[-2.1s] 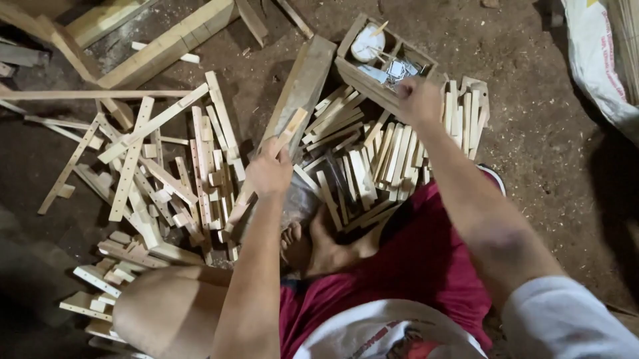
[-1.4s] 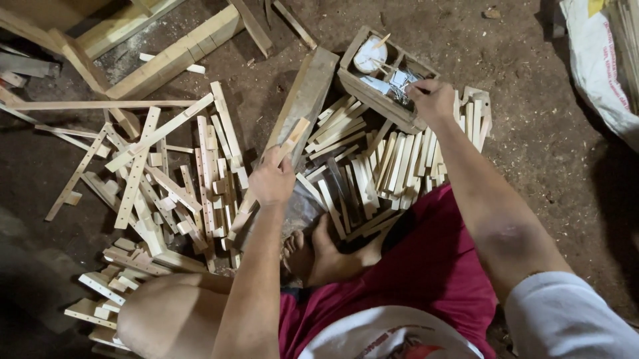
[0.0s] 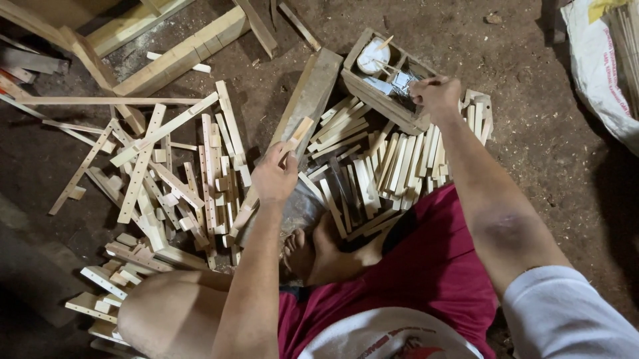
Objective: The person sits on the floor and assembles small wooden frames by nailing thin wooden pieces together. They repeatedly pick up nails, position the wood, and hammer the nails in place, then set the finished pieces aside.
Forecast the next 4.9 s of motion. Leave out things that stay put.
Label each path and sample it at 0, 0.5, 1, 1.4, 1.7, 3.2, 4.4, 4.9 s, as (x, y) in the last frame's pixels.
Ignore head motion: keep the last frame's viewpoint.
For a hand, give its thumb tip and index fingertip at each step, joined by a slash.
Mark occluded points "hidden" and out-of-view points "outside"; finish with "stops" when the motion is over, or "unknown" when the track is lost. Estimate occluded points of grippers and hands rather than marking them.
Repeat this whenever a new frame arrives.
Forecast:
dark metal hammer: (340, 185) (340, 185) (340, 185) (340, 185) (340, 185) (340, 184) (311, 165) (311, 164)
small metal nail: hidden hidden hidden hidden (363, 128) (282, 149) hidden hidden
left hand: (298, 155)/(290, 144) (298, 156)/(290, 145) (299, 156)/(290, 146) (299, 157)/(290, 145) (295, 152)/(286, 141) (283, 148)/(284, 143) (290, 151)/(288, 145) (291, 149)/(287, 144)
right hand: (418, 87)/(419, 88) (408, 93)/(408, 89) (409, 100)/(406, 99) (414, 86)/(414, 80) (367, 131)/(365, 128) (333, 192)/(345, 180) (322, 178)/(325, 185) (322, 177)/(326, 182)

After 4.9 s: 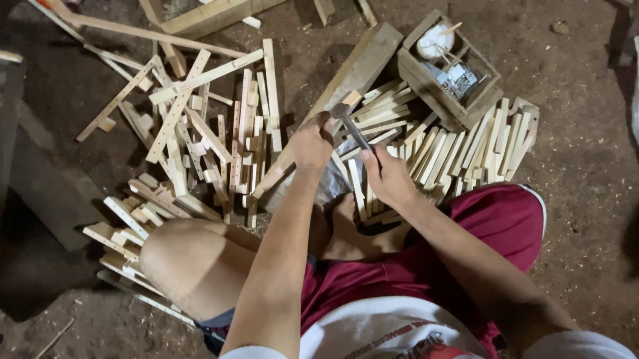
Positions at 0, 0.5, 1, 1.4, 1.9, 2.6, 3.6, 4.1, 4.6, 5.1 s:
dark metal hammer: (357, 138) (361, 140) (356, 138) (357, 132) (363, 131) (386, 126) (385, 174) stops
left hand: (333, 121)/(330, 116) (336, 119)/(332, 119) (339, 129)/(326, 138) (337, 128)/(330, 120) (336, 127)/(332, 120) (336, 125)/(332, 117) (330, 132)/(329, 114) (331, 130)/(328, 112) (327, 128)/(325, 112) (336, 129)/(336, 122)
right hand: (364, 154)/(365, 160) (366, 154)/(366, 158) (366, 151)/(372, 162) (368, 148)/(365, 156) (373, 145)/(369, 152) (386, 139)/(380, 151) (466, 95)/(464, 94) (468, 88)/(467, 84) (458, 85)/(459, 87) (337, 127)/(334, 110)

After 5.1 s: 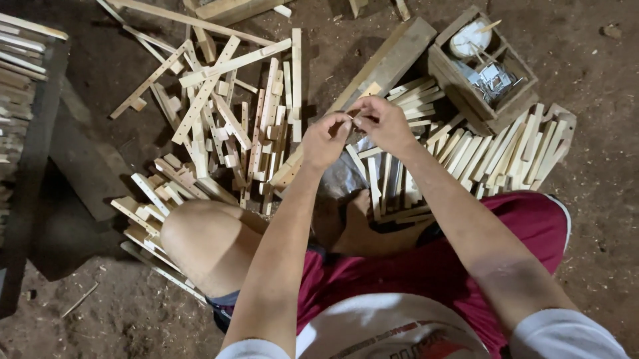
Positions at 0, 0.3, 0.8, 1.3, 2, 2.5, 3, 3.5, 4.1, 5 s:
dark metal hammer: (392, 177) (392, 177) (392, 177) (392, 177) (392, 177) (392, 177) (392, 177) (392, 177) (398, 168) (373, 136)
left hand: (353, 125)/(354, 119) (350, 124)/(350, 121) (350, 128)/(352, 120) (356, 129)/(352, 119) (353, 121)/(354, 119) (349, 124)/(350, 121) (352, 127)/(352, 122) (348, 122)/(348, 117) (347, 116)/(348, 113) (349, 122)/(344, 129)
right hand: (353, 123)/(352, 106) (353, 125)/(343, 114) (358, 120)/(353, 113) (353, 120)/(352, 116) (355, 123)/(353, 125) (365, 116)/(363, 111) (354, 122)/(363, 114) (356, 122)/(368, 114) (381, 172)/(406, 171) (378, 148)/(382, 163)

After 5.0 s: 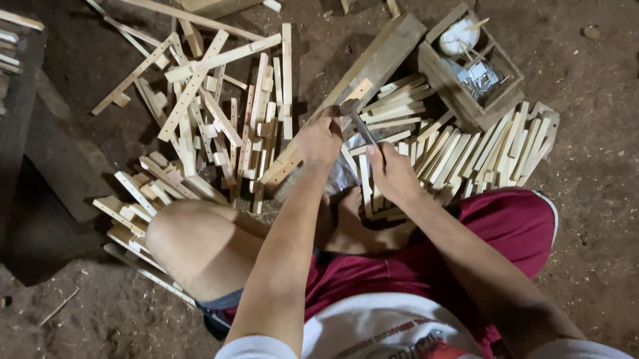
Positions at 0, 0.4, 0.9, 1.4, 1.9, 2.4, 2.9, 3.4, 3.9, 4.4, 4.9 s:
long wooden slat assembly with holes: (316, 132) (316, 133) (317, 134) (317, 133) (316, 133) (317, 133) (306, 119) (314, 130) (319, 134) stops
dark metal hammer: (366, 135) (366, 135) (373, 139) (363, 133) (367, 130) (367, 128) (393, 157) (396, 173) stops
left hand: (340, 122)/(336, 129) (338, 118)/(337, 120) (342, 117)/(340, 113) (336, 134)/(332, 135) (340, 132)/(334, 128) (339, 128)/(334, 124) (324, 118)/(319, 122) (297, 115)/(305, 132) (343, 126)/(332, 120) (349, 124)/(339, 104) (337, 121)/(338, 107)
right hand: (371, 147)/(374, 162) (368, 150)/(375, 164) (375, 153)/(373, 162) (367, 147)/(369, 158) (372, 143)/(381, 153) (364, 144)/(376, 156) (393, 159)/(390, 180) (392, 125)/(379, 135) (424, 88)/(425, 96) (475, 88)/(471, 88) (487, 96)/(476, 78)

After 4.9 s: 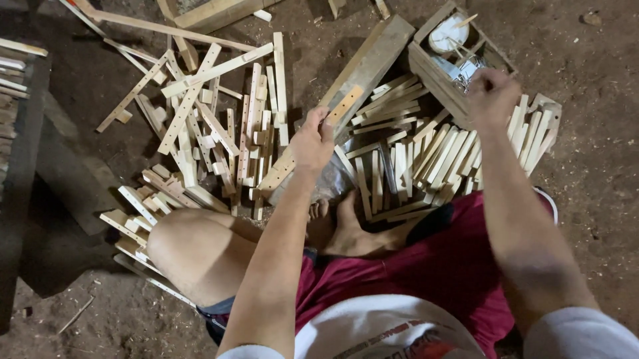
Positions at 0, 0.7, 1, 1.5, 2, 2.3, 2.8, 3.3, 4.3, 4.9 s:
long wooden slat assembly with holes: (310, 139) (311, 141) (309, 142) (309, 136) (310, 139) (310, 137) (308, 139) (308, 136) (309, 137) (283, 151)
dark metal hammer: (387, 170) (387, 170) (387, 162) (379, 135) (356, 141) (359, 135) (360, 131) (367, 132) (391, 138) (384, 162)
small metal nail: (471, 88) (331, 119) (328, 119) (329, 117) hidden hidden hidden hidden hidden hidden
left hand: (328, 124)/(328, 111) (331, 120)/(335, 115) (329, 120)/(332, 115) (333, 121)/(332, 115) (332, 124)/(330, 116) (334, 123)/(329, 118) (337, 124)/(329, 130) (336, 126)/(329, 116) (321, 141)/(306, 125) (288, 152)/(287, 149)
right hand: (478, 91)/(466, 74) (365, 122)/(375, 120) (390, 179)/(396, 174) (376, 152)/(378, 151) (356, 156)/(365, 162) (360, 149)/(369, 158) (357, 148)/(366, 157) (367, 153)/(365, 151) (393, 150)/(386, 167) (298, 168)/(303, 170)

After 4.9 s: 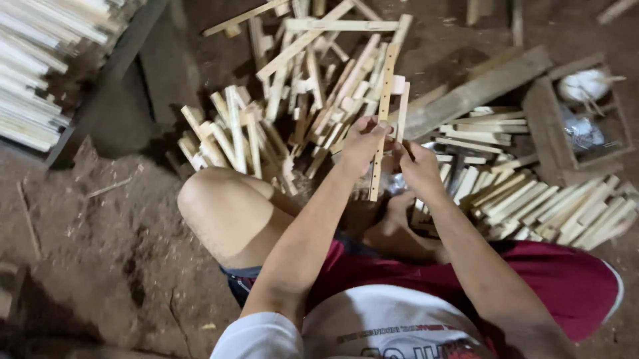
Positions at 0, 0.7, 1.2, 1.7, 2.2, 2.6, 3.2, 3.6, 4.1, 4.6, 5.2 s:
long wooden slat assembly with holes: (382, 122) (204, 143) (205, 149) (195, 138) stops
wooden slat with small blocks: (316, 78) (316, 78) (316, 78) (316, 78) (317, 75) (346, 98) (402, 113) (398, 117) (406, 120) (411, 120) (417, 120)
short pale wooden stick: hidden hidden hidden hidden hidden hidden hidden hidden hidden (519, 204) (455, 147)
wooden slat with drilled holes: (305, 39) (305, 39) (305, 39) (305, 39) (305, 39) (331, 54) (333, 65) stops
long pale wooden slat: (341, 25) (341, 25) (341, 25) (341, 25) (341, 25) (379, 57) (380, 83) hidden hidden hidden hidden
left hand: (383, 126)/(381, 123) (214, 151)/(214, 152) (217, 160)/(213, 160) (299, 103)/(301, 110) (327, 103)/(326, 108) (354, 124)/(353, 130) (401, 142)/(379, 133) (395, 129)/(393, 116) (409, 128)/(408, 111) (408, 126)/(403, 112) (467, 147)/(461, 145)
right hand: (391, 143)/(389, 148) (257, 158)/(273, 155) (242, 162)/(228, 150) (332, 126)/(335, 116) (383, 120)/(380, 117) (379, 114)/(377, 118) (386, 150)/(380, 149) (467, 161)/(464, 161) (514, 185)/(529, 199) (510, 207)/(506, 211) (453, 166)/(443, 170)

